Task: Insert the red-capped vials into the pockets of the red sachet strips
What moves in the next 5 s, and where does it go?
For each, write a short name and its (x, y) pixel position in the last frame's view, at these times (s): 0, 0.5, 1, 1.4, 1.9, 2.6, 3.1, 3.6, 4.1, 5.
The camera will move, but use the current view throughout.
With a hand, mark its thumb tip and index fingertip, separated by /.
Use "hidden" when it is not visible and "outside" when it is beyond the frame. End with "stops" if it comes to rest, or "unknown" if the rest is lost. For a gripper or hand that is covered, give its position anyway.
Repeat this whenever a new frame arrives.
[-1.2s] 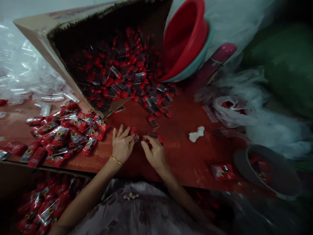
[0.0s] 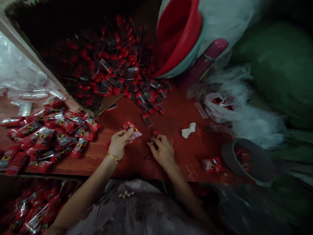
red printed sachet: (132, 131) (132, 130) (138, 137) (137, 133) (133, 126) (129, 127) (130, 127) (127, 129) (143, 134) (154, 144)
red-capped vial: (156, 136) (158, 136) (146, 149) (144, 145) (139, 137) (138, 139) (138, 136) (135, 140) hidden hidden
left hand: (134, 129)/(130, 133) (133, 128)/(132, 132) (137, 133)/(136, 137) (142, 137)/(140, 136) (141, 134)/(143, 135) (138, 132)/(141, 133) (135, 136)/(139, 141) (138, 135)/(140, 133) (146, 138)/(148, 135) (155, 148)/(157, 141)
right hand: (150, 142)/(151, 138) (159, 141)/(159, 136) (151, 152)/(151, 159) (149, 147)/(146, 151) (142, 138)/(139, 143) (137, 142)/(135, 146) (138, 139)/(137, 144) (133, 142)/(130, 140) (150, 142)/(148, 136) (161, 147)/(156, 146)

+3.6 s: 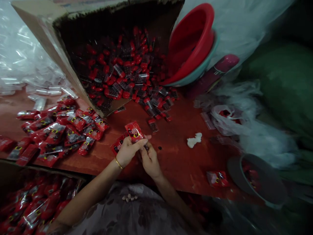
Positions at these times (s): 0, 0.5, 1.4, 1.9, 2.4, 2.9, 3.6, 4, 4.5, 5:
red printed sachet: (134, 132) (150, 139) (160, 149) (161, 150) (160, 149) (160, 151) hidden hidden hidden hidden
red printed sachet: hidden (132, 137) (132, 137) (132, 137) (132, 137) (132, 137) (132, 137) (132, 137) (132, 137) (133, 128)
left hand: (147, 139)/(148, 138) (153, 143)/(155, 140) (161, 154)/(163, 147) (159, 152)/(161, 147) (156, 154)/(158, 147) (155, 156)/(157, 148) unknown
right hand: (141, 145)/(138, 143) (156, 147)/(154, 141) (167, 153)/(162, 152) (164, 153)/(160, 154) (158, 154)/(157, 148) (156, 153)/(156, 150) (146, 115)/(152, 107) (142, 113)/(145, 103) (148, 128)/(149, 119) (137, 135)/(136, 131)

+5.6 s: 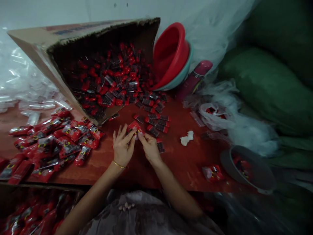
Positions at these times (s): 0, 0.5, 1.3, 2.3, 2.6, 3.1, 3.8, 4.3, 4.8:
red printed sachet: (135, 128) (137, 139) (138, 140) (142, 140) (140, 138) (136, 135) (136, 135) (137, 138) (135, 136)
red-capped vial: (160, 146) (160, 146) (161, 149) (151, 151) (151, 148) (145, 145) (145, 146) (148, 149) (148, 154)
left hand: (134, 137)/(134, 129) (141, 143)/(138, 144) (141, 139)/(137, 142) (148, 145)/(143, 144) (147, 143)/(143, 144) (145, 139)/(146, 140) (138, 140)/(142, 143) (137, 135)/(135, 139) (135, 134)/(133, 138)
right hand: (140, 134)/(135, 136) (144, 144)/(142, 150) (160, 151)/(157, 146) (153, 156)/(151, 144) (152, 153)/(151, 141) (147, 150)/(147, 139) (147, 150)/(145, 147) (146, 154)/(149, 143) (157, 150)/(150, 153)

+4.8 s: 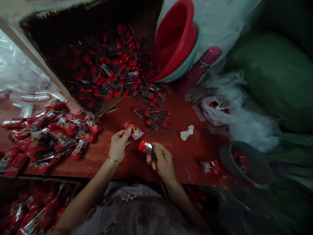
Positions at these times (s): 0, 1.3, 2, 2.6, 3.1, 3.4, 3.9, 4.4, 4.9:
red printed sachet: (133, 130) (136, 128) (128, 133) (123, 134) (83, 136) hidden hidden hidden hidden
red-capped vial: (146, 148) (143, 138) (140, 142) (133, 144) hidden hidden hidden hidden hidden
red-capped vial: (152, 125) (152, 125) (152, 125) (152, 125) (152, 125) (149, 129) (150, 136) (150, 139) (152, 139)
left hand: (132, 128)/(130, 132) (145, 140)/(145, 143) (138, 135)/(142, 137) (128, 138)/(138, 139) (89, 132)/(99, 133) (89, 127)/(97, 123) (132, 134)/(133, 132) (131, 130)/(133, 128) (133, 128)/(135, 126)
right hand: (155, 145)/(148, 147) (147, 142)/(142, 144) (140, 146)/(136, 149) (135, 148)/(131, 150) (132, 132)/(131, 132) (150, 133)/(149, 125) (150, 142)/(151, 133) (150, 142)/(150, 136) (152, 143)/(150, 137)

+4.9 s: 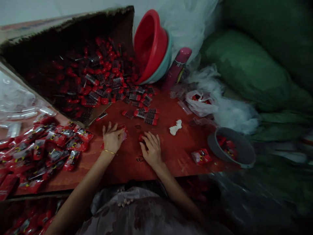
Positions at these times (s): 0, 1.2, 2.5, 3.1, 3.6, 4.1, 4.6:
red printed sachet: (123, 133) (125, 140) (126, 141) (126, 139) (123, 137) (117, 133) (111, 134)
red-capped vial: (142, 139) (146, 138) (136, 157) (137, 150) (134, 146) (129, 141) (124, 143)
left hand: (124, 132)/(125, 129) (126, 139)/(123, 142) (126, 135)/(126, 141) (132, 143)/(131, 141) (133, 142)/(133, 142) (126, 141)/(130, 147) (119, 138)/(124, 141)
right hand: (143, 143)/(141, 137) (135, 143)/(132, 145) (142, 156)/(137, 155) (140, 149)/(136, 148) (136, 147)/(132, 145) (132, 147)/(130, 149) (126, 147)/(125, 151)

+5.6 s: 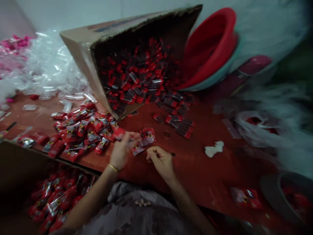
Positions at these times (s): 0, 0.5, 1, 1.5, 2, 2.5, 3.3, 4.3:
left hand: (125, 132)/(131, 135) (95, 124)/(104, 121) (212, 154)/(213, 145) (214, 149)/(215, 143) (146, 132)/(145, 126) (149, 135)/(148, 134) (150, 135)/(149, 128) (159, 138)/(157, 139)
right hand: (148, 150)/(148, 155) (172, 157)/(167, 162) (175, 166)/(169, 170) (174, 169)/(168, 170) (171, 133)/(172, 126) (168, 152)/(166, 148) (159, 138)/(153, 139) (161, 141)/(158, 140)

